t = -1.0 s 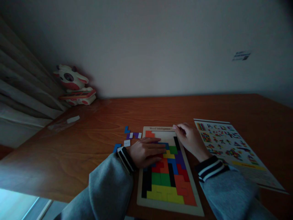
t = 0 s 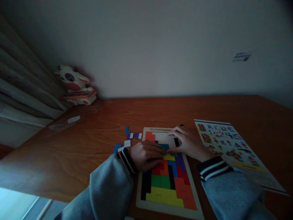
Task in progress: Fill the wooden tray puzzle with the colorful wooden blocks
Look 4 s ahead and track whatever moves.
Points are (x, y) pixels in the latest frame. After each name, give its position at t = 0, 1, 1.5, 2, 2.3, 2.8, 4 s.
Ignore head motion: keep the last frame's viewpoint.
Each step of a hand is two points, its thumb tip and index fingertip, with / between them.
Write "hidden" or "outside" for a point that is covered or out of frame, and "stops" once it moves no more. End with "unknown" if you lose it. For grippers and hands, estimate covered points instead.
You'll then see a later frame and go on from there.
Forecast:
blue L-shaped block: (117, 148) (117, 148) (117, 146) (121, 144) (125, 142) (121, 135) (128, 134)
left hand: (162, 162)/(166, 159) (158, 152)/(162, 150) (118, 149)/(123, 141) (119, 145)/(124, 141) (122, 146)/(127, 139) (121, 140)/(122, 136) (128, 137)/(132, 132)
right hand: (168, 150)/(168, 137) (172, 134)/(169, 133) (172, 134)/(170, 132) (171, 134)/(170, 132) (171, 134)/(169, 132) (171, 134)/(169, 131) (170, 134)/(169, 129)

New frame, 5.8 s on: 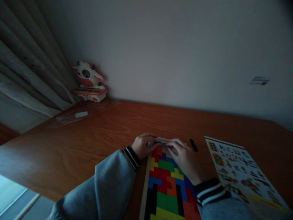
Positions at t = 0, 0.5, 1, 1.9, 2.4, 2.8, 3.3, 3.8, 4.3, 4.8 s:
blue L-shaped block: (160, 144) (162, 145) (164, 149) stops
blue L-shaped block: hidden hidden hidden (177, 138) (187, 141) (187, 141) (185, 139) (184, 143) (180, 156) (181, 156)
left hand: (159, 145)/(159, 142) (159, 145)/(159, 143) (159, 146)/(161, 143) (164, 153)/(167, 144) (163, 154)/(166, 153) (163, 155)/(165, 154) (162, 155)/(166, 155) (162, 154)/(166, 154) (163, 155)/(166, 154) (168, 173)/(173, 165)
right hand: (170, 147)/(165, 146) (165, 152)/(163, 151) (169, 147)/(164, 134) (178, 141)/(176, 133) (188, 143)/(186, 135) (193, 140)/(193, 137) (190, 142)/(191, 137) (189, 141)/(187, 137) (182, 151)/(178, 148) (183, 149)/(178, 148)

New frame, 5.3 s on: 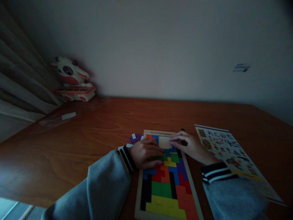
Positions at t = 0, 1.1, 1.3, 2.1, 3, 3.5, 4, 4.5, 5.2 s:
purple block: (132, 139) (132, 141) (134, 138) hidden (137, 134) (137, 134) (135, 133) (141, 131) (159, 144)
black straight block: (183, 130) (183, 130) (188, 134) (186, 134) (184, 135) (181, 132) (184, 132) (183, 132) (185, 134)
left hand: (162, 165)/(165, 157) (139, 143)/(142, 136) (137, 140)/(140, 136) (139, 134)/(140, 132) (138, 135)/(140, 132) (137, 135)/(141, 134) (137, 133)/(139, 132) (141, 130)/(142, 129) (159, 148)/(157, 142)
right hand: (172, 143)/(170, 141) (185, 132)/(182, 131) (184, 134)/(182, 131) (186, 136)/(184, 130) (185, 136)/(183, 130) (182, 133)/(180, 132) (184, 132)/(182, 131) (183, 132)/(181, 131) (162, 144)/(157, 141)

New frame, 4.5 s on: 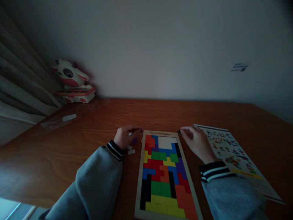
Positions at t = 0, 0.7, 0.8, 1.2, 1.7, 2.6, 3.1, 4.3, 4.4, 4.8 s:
purple block: (140, 131) (158, 143) (159, 144) (176, 133) (171, 137) (171, 140) (173, 140) (177, 140) stops
purple block: (135, 141) (135, 141) (135, 141) (135, 141) (135, 141) (135, 141) (135, 141) (139, 136) stops
left hand: (140, 131)/(141, 129) (158, 147)/(156, 142) (157, 146)/(155, 140) (154, 140)/(153, 141) (155, 144)/(155, 145) (156, 145)/(155, 146) (156, 145)/(155, 146) (138, 140)/(142, 139) (137, 141)/(143, 141) (134, 143)/(143, 141)
right hand: (182, 131)/(180, 130) (161, 144)/(156, 141) (161, 144)/(157, 140) (178, 132)/(175, 130) (174, 137)/(171, 135) (175, 137)/(174, 136) (173, 138)/(173, 134) (177, 134)/(176, 132) (177, 134)/(176, 132) (179, 134)/(178, 133)

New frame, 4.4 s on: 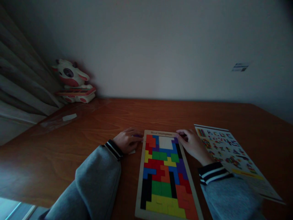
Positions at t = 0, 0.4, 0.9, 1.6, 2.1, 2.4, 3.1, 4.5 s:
purple block: (139, 136) (138, 137) (135, 137) (157, 143) (171, 134) (167, 139) (171, 139) (172, 140)
left hand: (137, 141)/(143, 141) (134, 142)/(143, 141) (135, 139)/(138, 134) (152, 149)/(156, 145) (154, 152)/(159, 150) (155, 153)/(159, 152) (155, 154)/(159, 151) (157, 158)/(160, 148)
right hand: (177, 134)/(176, 132) (179, 134)/(178, 133) (180, 134)/(178, 134) (161, 144)/(159, 140) (173, 133)/(170, 132) (168, 137)/(168, 133) (174, 135)/(174, 132) (185, 132)/(185, 133)

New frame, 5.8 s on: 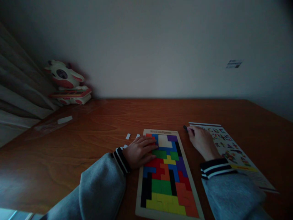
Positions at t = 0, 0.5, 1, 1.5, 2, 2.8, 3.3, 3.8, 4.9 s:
black straight block: (186, 129) (164, 144) (164, 146) (166, 148) stops
left hand: (155, 158)/(159, 148) (155, 158)/(159, 147) (155, 158)/(159, 147) (151, 165)/(154, 158) (144, 181)/(148, 169) (138, 160)/(129, 135) (141, 146)/(144, 140) (128, 149)/(130, 141) (127, 147)/(130, 145)
right hand: (189, 129)/(185, 130) (165, 143)/(163, 141) (166, 140)/(169, 133) (177, 150)/(172, 147) (201, 178)/(195, 161) (196, 187)/(195, 165) (196, 187)/(193, 167) (180, 186)/(174, 175) (135, 141)/(134, 138)

